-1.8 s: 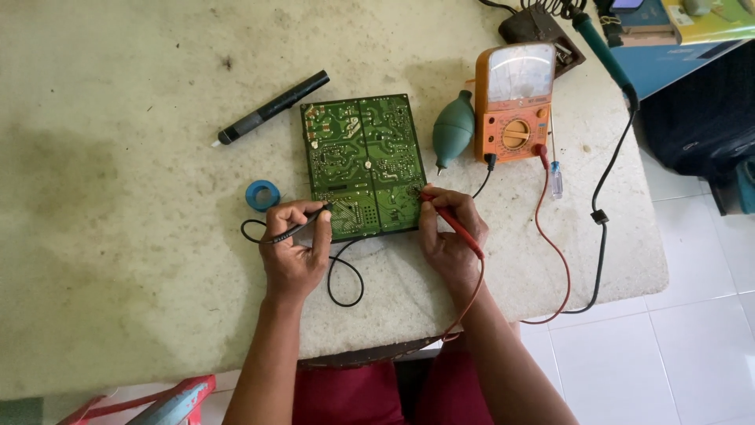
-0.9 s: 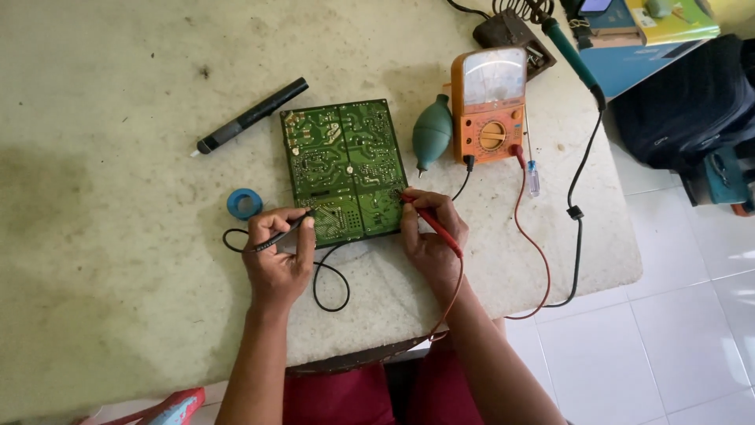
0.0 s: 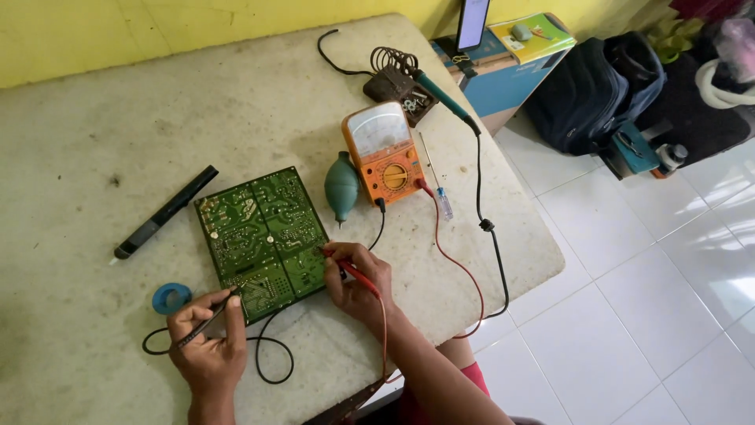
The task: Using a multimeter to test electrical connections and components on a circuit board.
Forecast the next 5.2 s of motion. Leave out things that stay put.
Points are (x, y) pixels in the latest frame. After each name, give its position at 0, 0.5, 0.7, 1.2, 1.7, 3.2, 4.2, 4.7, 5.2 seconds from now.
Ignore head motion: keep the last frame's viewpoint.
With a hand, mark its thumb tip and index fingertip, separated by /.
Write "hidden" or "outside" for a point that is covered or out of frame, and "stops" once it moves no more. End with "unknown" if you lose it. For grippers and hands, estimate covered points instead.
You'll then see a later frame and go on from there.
red multimeter probe: (354, 273) (369, 267) (375, 263) (356, 264) (353, 266) (349, 266) (359, 267) stops
right hand: (330, 260)/(334, 260) (342, 252)/(355, 250) (342, 253)/(359, 247) (322, 261)/(335, 256) (321, 261)/(332, 258) (317, 264)/(327, 259) (325, 265)/(339, 262) stops

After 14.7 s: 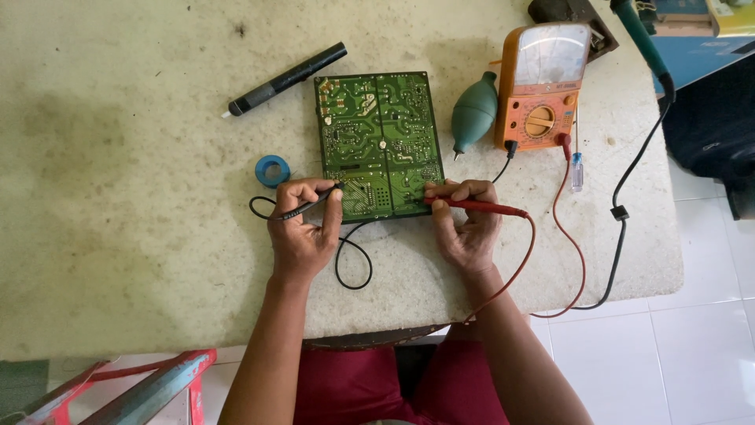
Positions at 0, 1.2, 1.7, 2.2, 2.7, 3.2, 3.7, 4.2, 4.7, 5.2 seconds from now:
red multimeter probe: (475, 205) (475, 206) (479, 209) (432, 209) stops
right hand: (432, 199)/(453, 197) (430, 201)/(451, 198) (433, 200)/(456, 199) (390, 197)/(409, 198) stops

